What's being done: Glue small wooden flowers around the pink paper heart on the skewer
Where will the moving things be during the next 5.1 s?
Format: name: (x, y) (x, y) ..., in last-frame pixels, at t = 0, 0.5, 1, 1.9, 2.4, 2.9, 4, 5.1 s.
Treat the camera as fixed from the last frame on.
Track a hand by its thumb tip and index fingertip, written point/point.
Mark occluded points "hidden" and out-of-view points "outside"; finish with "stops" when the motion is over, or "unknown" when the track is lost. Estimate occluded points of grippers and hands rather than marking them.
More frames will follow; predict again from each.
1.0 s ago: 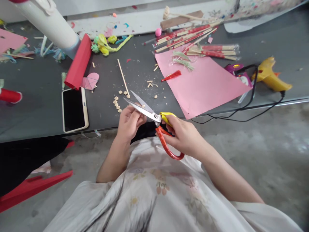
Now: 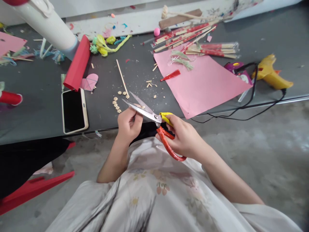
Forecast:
left hand: (141, 111)/(144, 113) (141, 111)/(142, 117) (140, 111)/(143, 113) (141, 110)/(142, 117) (140, 111)/(142, 117) (140, 110)/(138, 120) (138, 111)/(142, 115) (141, 111)/(141, 115)
right hand: (159, 135)/(163, 125) (156, 135)/(167, 130) (157, 138)/(162, 129) (157, 139)/(165, 136) (155, 140)/(161, 132) (155, 141)/(160, 130) (155, 140)/(160, 130) (156, 140)/(167, 138)

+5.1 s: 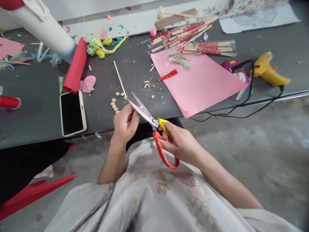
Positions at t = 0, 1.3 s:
red and yellow handled scissors: (155, 123) (148, 112)
short wooden stick piece: (140, 109) (133, 93)
left hand: (139, 112)/(139, 116) (132, 95)/(131, 106)
right hand: (154, 140)/(166, 138) (148, 126)/(159, 126)

